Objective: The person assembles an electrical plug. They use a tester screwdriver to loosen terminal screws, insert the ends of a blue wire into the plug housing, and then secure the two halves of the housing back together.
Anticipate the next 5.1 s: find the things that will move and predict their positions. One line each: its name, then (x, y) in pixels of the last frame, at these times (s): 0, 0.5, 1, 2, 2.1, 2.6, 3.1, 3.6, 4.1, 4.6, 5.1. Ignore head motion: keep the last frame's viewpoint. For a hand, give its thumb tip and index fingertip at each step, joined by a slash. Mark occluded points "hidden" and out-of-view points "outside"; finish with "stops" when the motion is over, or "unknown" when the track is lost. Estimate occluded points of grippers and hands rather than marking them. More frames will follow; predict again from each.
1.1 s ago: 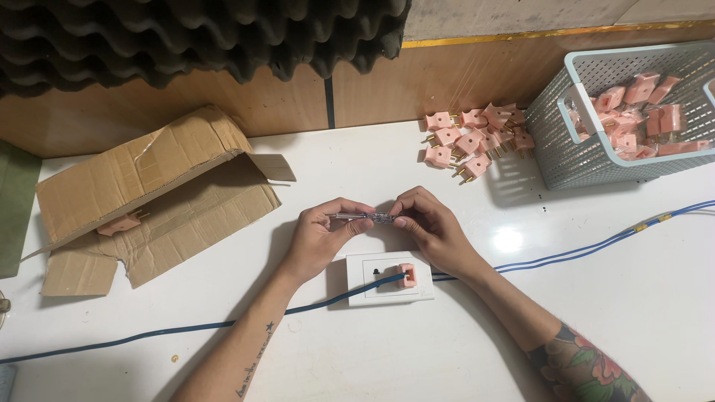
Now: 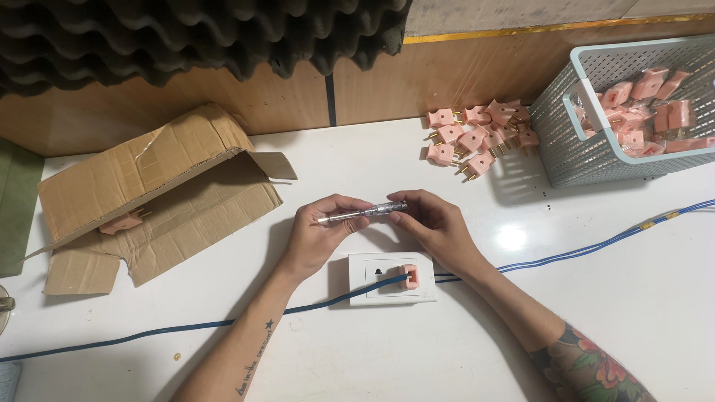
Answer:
clear tester screwdriver: (363, 212) (366, 223) (372, 230) (370, 215) (370, 216) (376, 217) (364, 205) (364, 206) (362, 206) (364, 211) (374, 198)
left hand: (370, 218)/(370, 206) (378, 233)/(379, 218) (382, 247)/(384, 234) (373, 221)/(371, 207) (374, 222)/(373, 208) (376, 223)/(375, 208) (365, 213)/(365, 198) (365, 212)/(365, 197) (365, 213)/(365, 198) (365, 215)/(369, 206) (363, 213)/(354, 176)
right hand: (392, 216)/(389, 197) (390, 220)/(389, 201) (392, 226)/(391, 209) (389, 221)/(385, 215) (390, 221)/(387, 216) (402, 214)/(396, 213) (401, 213)/(398, 188) (395, 215)/(390, 197) (394, 216)/(389, 199) (395, 218)/(387, 205) (402, 210)/(396, 192)

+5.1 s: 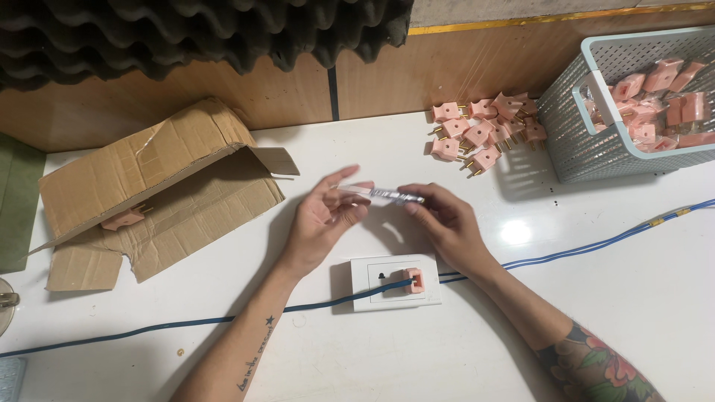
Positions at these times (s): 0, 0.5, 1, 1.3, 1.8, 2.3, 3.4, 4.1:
clear tester screwdriver: (378, 193) (392, 178) (382, 199) (381, 200) (390, 203) (392, 199) (394, 201) (411, 194)
left hand: (367, 209)/(357, 171) (349, 207)/(336, 158) (331, 216)/(332, 170) (344, 209)/(336, 173) (297, 179)/(322, 174) (299, 177)/(315, 191) (314, 200)/(313, 193) (333, 198)/(358, 171)
right hand: (406, 206)/(400, 188) (423, 194)/(417, 179) (417, 204)/(409, 188) (413, 207)/(406, 188) (403, 215)/(395, 199) (406, 213)/(401, 197) (404, 215)/(397, 198) (417, 206)/(425, 198)

